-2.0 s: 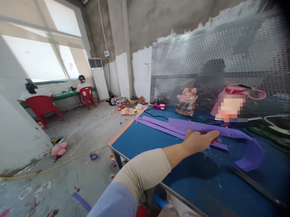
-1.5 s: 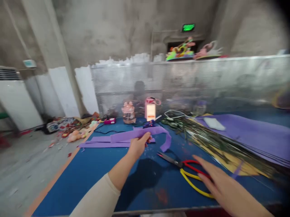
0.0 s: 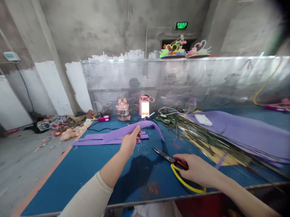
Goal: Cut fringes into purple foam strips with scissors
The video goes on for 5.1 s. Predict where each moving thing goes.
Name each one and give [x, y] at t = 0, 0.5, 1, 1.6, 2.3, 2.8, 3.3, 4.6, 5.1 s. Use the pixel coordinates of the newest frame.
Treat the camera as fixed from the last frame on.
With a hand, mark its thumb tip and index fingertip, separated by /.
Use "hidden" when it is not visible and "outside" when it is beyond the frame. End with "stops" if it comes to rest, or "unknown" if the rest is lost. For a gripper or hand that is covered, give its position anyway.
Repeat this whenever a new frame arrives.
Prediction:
purple foam strip: [140, 125] [131, 120] [125, 117] [135, 125] [137, 126] [137, 126] [136, 124] [137, 126] [137, 124]
scissors with red and yellow handles: [176, 163] [164, 135] [150, 141] stops
left hand: [139, 126]/[142, 132] [130, 120]/[134, 127] [127, 118]/[130, 124] [138, 125]/[141, 130] [139, 126]/[143, 131] [139, 126]/[143, 132] [137, 125]/[141, 131] [139, 127]/[143, 134] [136, 125]/[140, 132]
right hand: [184, 169]/[173, 158] [155, 140]/[153, 132] [149, 145]/[143, 142] [152, 141]/[143, 143] [154, 139]/[149, 146] [152, 139]/[148, 145] [153, 144]/[140, 138] [149, 141]/[144, 143] [152, 143]/[141, 137]

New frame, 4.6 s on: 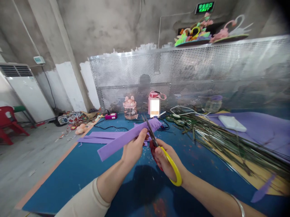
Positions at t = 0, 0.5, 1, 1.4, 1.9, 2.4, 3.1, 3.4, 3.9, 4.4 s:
right hand: [156, 148]/[150, 149] [159, 151]/[147, 141] [160, 148]/[148, 138] [158, 147]/[150, 147] [156, 147]/[151, 147] [155, 153]/[145, 140] [156, 147]/[148, 145] stops

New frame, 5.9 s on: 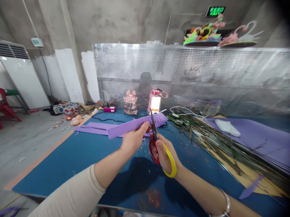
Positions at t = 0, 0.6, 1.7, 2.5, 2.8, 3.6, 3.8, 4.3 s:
right hand: [157, 139]/[148, 140] [155, 147]/[145, 132] [158, 141]/[147, 139] [161, 144]/[146, 133] [155, 146]/[146, 135] [159, 142]/[147, 138] [158, 142]/[147, 140] [155, 140]/[148, 140]

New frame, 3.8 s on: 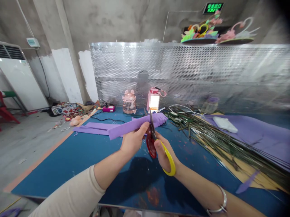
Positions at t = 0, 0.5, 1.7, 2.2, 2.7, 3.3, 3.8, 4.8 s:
purple foam strip: [150, 119] [151, 119] [153, 117] [154, 117] [154, 116] [155, 117] [156, 116] [154, 113]
left hand: [147, 123]/[148, 129] [143, 120]/[147, 128] [146, 125]/[147, 129] [146, 122]/[148, 129] [143, 121]/[147, 127] [144, 122]/[146, 126] [145, 121]/[148, 127] [142, 119]/[145, 127]
right hand: [156, 141]/[146, 139] [154, 138]/[147, 139] [155, 138]/[145, 135] [154, 139]/[147, 139] [153, 135]/[149, 137] [155, 140]/[145, 135] [157, 137]/[148, 137] [154, 143]/[144, 134]

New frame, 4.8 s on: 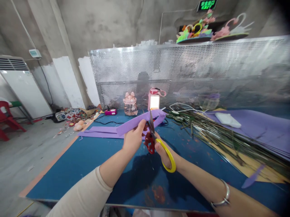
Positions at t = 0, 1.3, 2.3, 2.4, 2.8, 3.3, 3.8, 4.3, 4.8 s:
purple foam strip: [155, 114] [157, 116] [159, 117] stops
left hand: [143, 120]/[147, 128] [143, 121]/[148, 126] [145, 124]/[147, 126] [146, 123]/[148, 127] [145, 122]/[149, 129] [145, 122]/[150, 129] [144, 122]/[149, 129] [145, 122]/[150, 130] [147, 125]/[148, 129]

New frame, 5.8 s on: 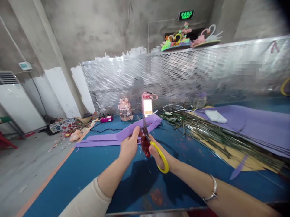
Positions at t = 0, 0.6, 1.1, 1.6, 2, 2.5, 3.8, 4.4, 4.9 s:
right hand: [150, 146]/[141, 140] [147, 147]/[140, 137] [147, 143]/[140, 136] [147, 143]/[141, 141] [146, 143]/[142, 142] [148, 139]/[145, 141] stops

